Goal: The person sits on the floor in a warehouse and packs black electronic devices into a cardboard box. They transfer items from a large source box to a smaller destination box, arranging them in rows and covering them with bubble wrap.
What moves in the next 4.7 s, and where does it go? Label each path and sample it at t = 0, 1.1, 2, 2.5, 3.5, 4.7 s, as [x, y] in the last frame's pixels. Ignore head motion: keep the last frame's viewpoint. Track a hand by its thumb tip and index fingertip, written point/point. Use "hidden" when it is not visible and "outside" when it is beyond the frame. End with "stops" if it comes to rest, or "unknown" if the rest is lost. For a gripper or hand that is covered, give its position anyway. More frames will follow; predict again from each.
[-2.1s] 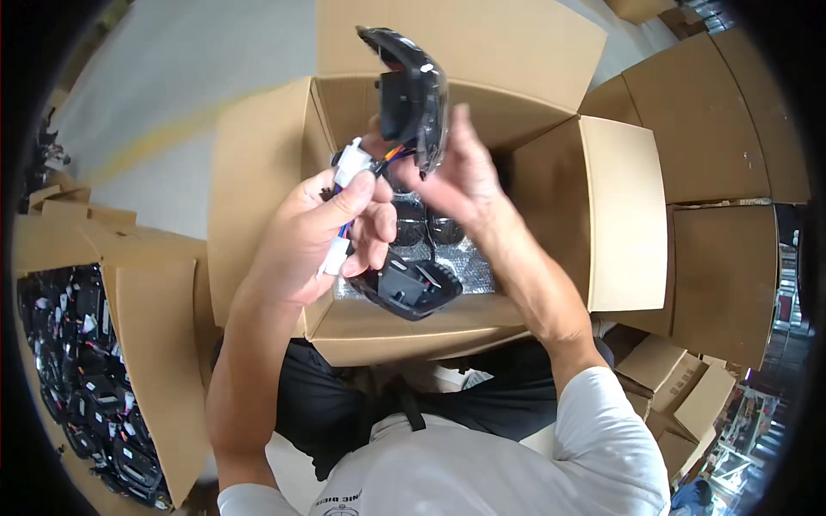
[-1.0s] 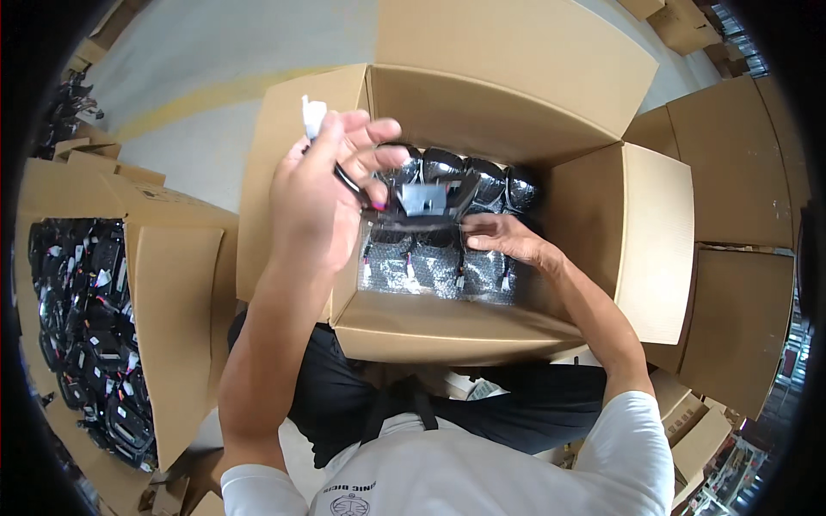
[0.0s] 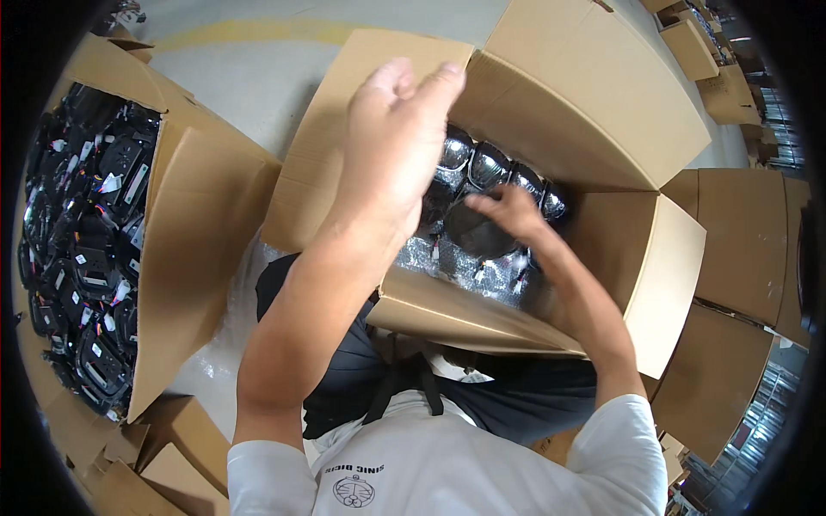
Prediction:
black device with cable: [478, 227] [428, 242] hidden hidden [414, 245] [414, 245]
black device with cable: hidden [95, 267] [99, 260] hidden [528, 97] [529, 233]
left hand: [459, 68]/[419, 69] [405, 68]/[383, 53] [117, 251]/[98, 198] unknown
right hand: [471, 199]/[488, 201] [426, 261]/[444, 235] [475, 239]/[470, 221] [456, 235]/[463, 229] [478, 248]/[480, 241] [540, 248]/[551, 229]

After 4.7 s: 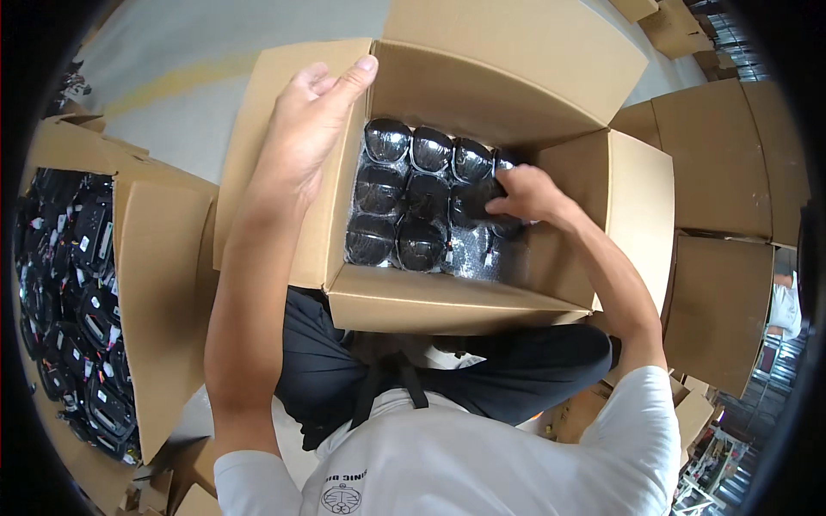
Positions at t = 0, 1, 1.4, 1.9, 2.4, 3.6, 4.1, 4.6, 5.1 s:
black device with cable: [480, 203] [478, 245] [470, 255] stops
black device with cable: [106, 425] [106, 425] [106, 425] [104, 411] [62, 383] [492, 242] [510, 263] [512, 252] hidden
left hand: [373, 66]/[323, 78] [333, 90]/[316, 75] [90, 373]/[77, 383] [100, 393]/[94, 386] [67, 326]/[64, 299] [454, 137]/[441, 137] [446, 141]/[432, 132] [448, 137]/[421, 121] [238, 312]/[230, 312]
right hand: [494, 215]/[503, 193] [475, 243]/[481, 230] [500, 237]/[496, 218] [494, 241]/[490, 227] [495, 231]/[487, 208] [505, 225]/[500, 220] [512, 262]/[526, 246] [513, 262]/[521, 249] [492, 276]/[492, 257]

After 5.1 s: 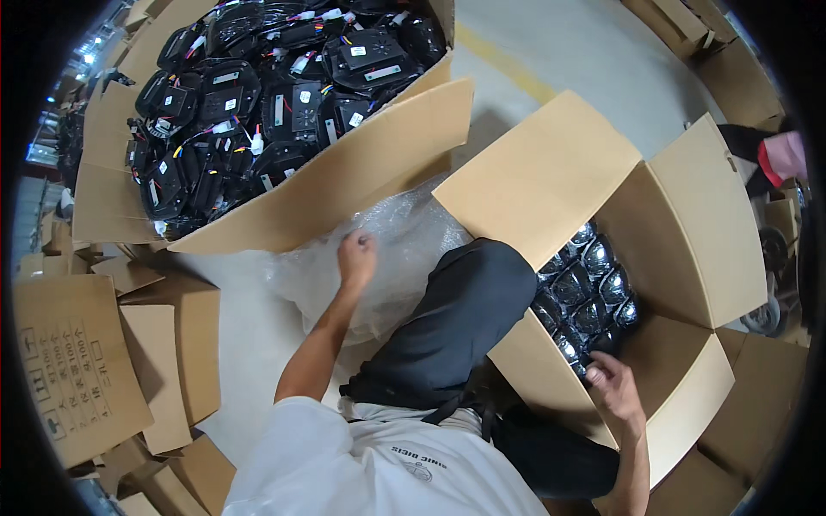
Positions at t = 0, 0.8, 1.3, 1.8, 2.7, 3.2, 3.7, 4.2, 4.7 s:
bubble wrap sheet: [374, 264] [326, 267] [423, 214] [768, 235] [573, 288] [575, 294] [585, 296] stops
black device with cable: hidden hidden hidden hidden hidden hidden [169, 113] [141, 98] hidden
left hand: [379, 235]/[369, 227] [324, 249]/[314, 225] [378, 164]/[380, 115] unknown
right hand: [591, 368]/[594, 356] [574, 321]/[585, 283] [656, 221]/[662, 189] [785, 357]/[794, 337] [578, 360]/[583, 354] [593, 360]/[599, 354] [611, 365]/[613, 358] [607, 374]/[609, 369] [623, 296]/[634, 270]

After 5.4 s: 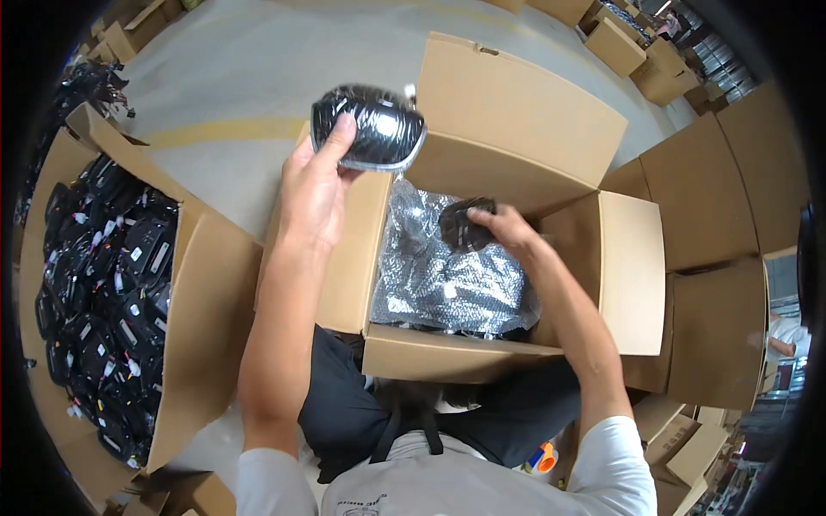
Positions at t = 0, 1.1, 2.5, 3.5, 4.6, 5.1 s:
black device with cable: [465, 224] hidden [416, 215] stops
black device with cable: [368, 129] [393, 211] [454, 210] stops
left hand: [347, 112]/[359, 110] [408, 163]/[411, 171] [213, 240]/[201, 224] [153, 405]/[118, 377] [127, 379]/[123, 362] unknown
right hand: [472, 209]/[470, 206] [457, 157]/[446, 157] [471, 234]/[475, 233] [442, 273]/[448, 263] [442, 283]/[446, 273] [416, 279]/[418, 267]

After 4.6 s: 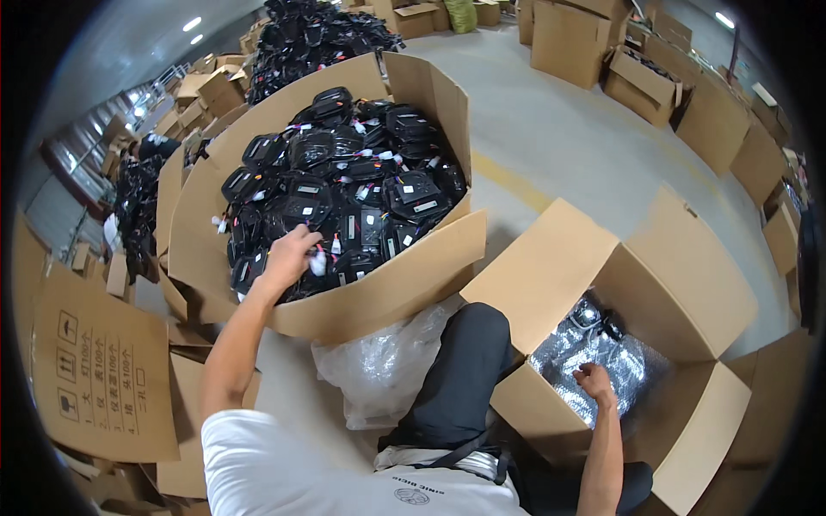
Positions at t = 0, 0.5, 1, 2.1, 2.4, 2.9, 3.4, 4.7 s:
black device with cable: hidden [279, 174] [618, 283] [637, 349] stops
black device with cable: hidden hidden [640, 232] [652, 284] [652, 293] [639, 371] [650, 377] [653, 371]
black device with cable: hidden hidden [596, 320] [622, 323] [621, 354] [601, 363] [620, 353] [563, 342]
left hand: [307, 250]/[319, 239] [258, 159]/[267, 150] [611, 266]/[617, 253] [636, 268]/[632, 271] [644, 297]/[641, 301] [632, 337]/[624, 326] [638, 308]/[632, 315] [625, 233]/[607, 205]
right hand: [575, 374]/[581, 369] [570, 351]/[575, 345] [670, 325]/[655, 303] [643, 332]/[630, 338] [656, 309]/[631, 292] [658, 373]/[650, 369] [644, 386]/[657, 383] [570, 348]/[581, 343]

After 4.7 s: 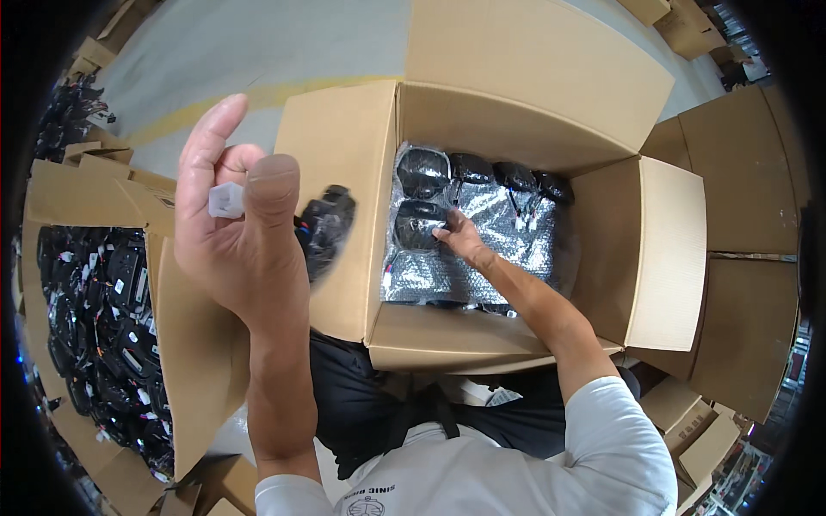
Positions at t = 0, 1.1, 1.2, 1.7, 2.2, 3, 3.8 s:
black device with cable: [323, 232] [494, 230] [480, 228] [460, 232] [448, 280] [448, 280] hidden
black device with cable: hidden hidden hidden [68, 326] [68, 326] [62, 405] [459, 318]
left hand: [280, 157]/[246, 106] [334, 122]/[386, 115] [340, 131]/[390, 123] [345, 167]/[358, 148] [95, 342]/[81, 333] unknown
right hand: [431, 228]/[442, 209] [500, 200]/[497, 208] [484, 213]/[492, 211] [459, 242]/[474, 214] [421, 312]/[426, 297] [413, 312]/[412, 302] [495, 356]/[485, 287]

